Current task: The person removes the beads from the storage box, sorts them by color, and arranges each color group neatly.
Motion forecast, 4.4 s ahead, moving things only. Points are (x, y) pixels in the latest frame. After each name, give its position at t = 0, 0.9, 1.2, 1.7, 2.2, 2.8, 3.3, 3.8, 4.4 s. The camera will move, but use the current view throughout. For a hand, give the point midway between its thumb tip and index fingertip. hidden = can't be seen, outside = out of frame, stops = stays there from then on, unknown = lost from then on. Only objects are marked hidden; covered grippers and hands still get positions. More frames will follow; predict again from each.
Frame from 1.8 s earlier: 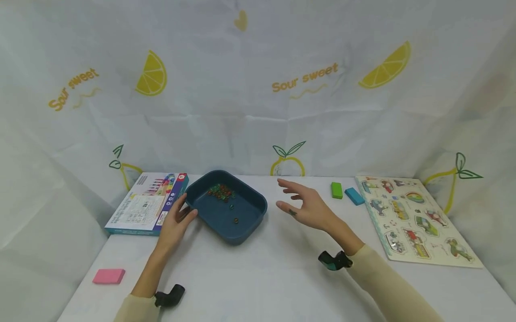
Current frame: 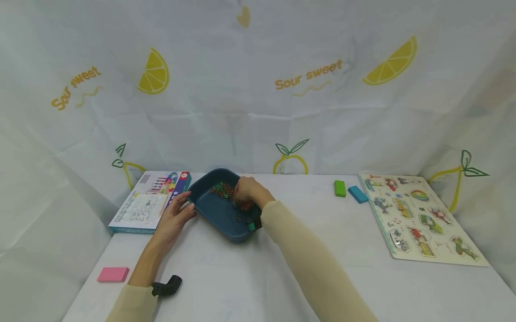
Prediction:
green glass bead: (233, 207) (230, 209) (229, 208) (238, 194) (280, 215) (283, 226) stops
right hand: (240, 202) (236, 209) (234, 208) (244, 198) (286, 220) (289, 232) (288, 219) (242, 196) (241, 216)

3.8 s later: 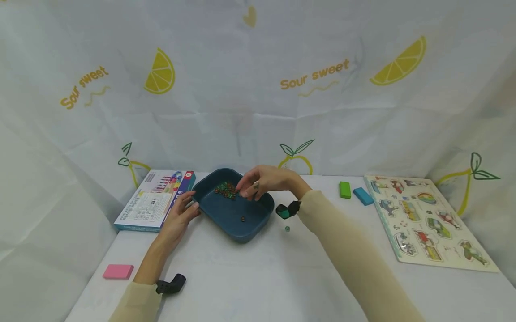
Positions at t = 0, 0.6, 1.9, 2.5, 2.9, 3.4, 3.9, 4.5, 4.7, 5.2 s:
amber glass bead: (244, 219) hidden (240, 217) (263, 203) (286, 232) (288, 238) stops
right hand: (246, 196) (245, 216) (244, 216) (270, 206) (294, 236) (295, 243) (295, 238) (240, 185) (236, 193) (237, 202)

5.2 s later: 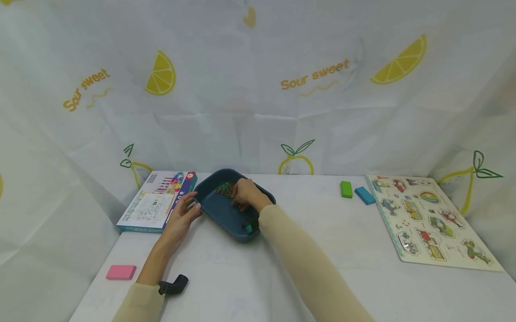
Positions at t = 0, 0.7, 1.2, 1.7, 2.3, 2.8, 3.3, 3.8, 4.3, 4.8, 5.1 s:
amber glass bead: hidden (225, 200) (234, 185) (288, 205) (296, 237) stops
right hand: (238, 203) (230, 201) (241, 185) (294, 208) (302, 242) (303, 242) (271, 199) (235, 185) (232, 196) stops

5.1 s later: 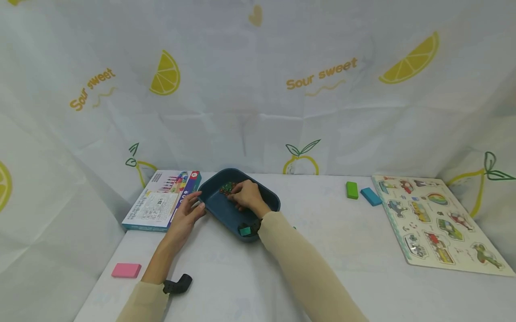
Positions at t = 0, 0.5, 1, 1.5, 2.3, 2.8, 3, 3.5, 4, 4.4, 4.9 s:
amber glass bead: (228, 197) (228, 191) (286, 205) (309, 239) stops
amber glass bead: hidden hidden hidden hidden hidden hidden hidden hidden (225, 193) (243, 189) (304, 225)
right hand: (235, 196) (234, 193) (293, 210) (316, 243) (280, 201) (232, 184) (233, 194) (230, 197) (231, 194) (249, 191) (311, 229)

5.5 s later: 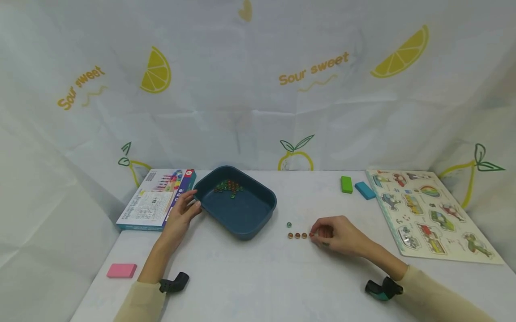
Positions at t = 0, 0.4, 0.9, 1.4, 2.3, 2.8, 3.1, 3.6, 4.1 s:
green glass bead: hidden hidden hidden hidden hidden (231, 189) (254, 187) (295, 216) (295, 223)
right hand: (318, 239) (320, 235) (272, 187) (235, 187) (236, 198) (238, 191) (260, 189) (303, 221) (302, 228)

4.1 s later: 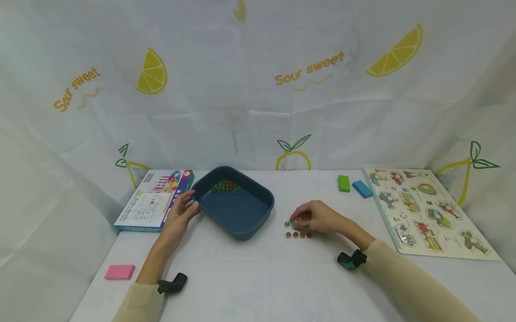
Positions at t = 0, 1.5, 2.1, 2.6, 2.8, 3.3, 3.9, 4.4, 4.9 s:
amber glass bead: hidden hidden hidden (225, 187) (234, 186) (298, 218) (315, 233) (315, 234) hidden
right hand: (299, 227) (235, 189) (234, 195) (231, 188) (241, 189) (305, 222) (322, 237) (308, 211) (237, 177)

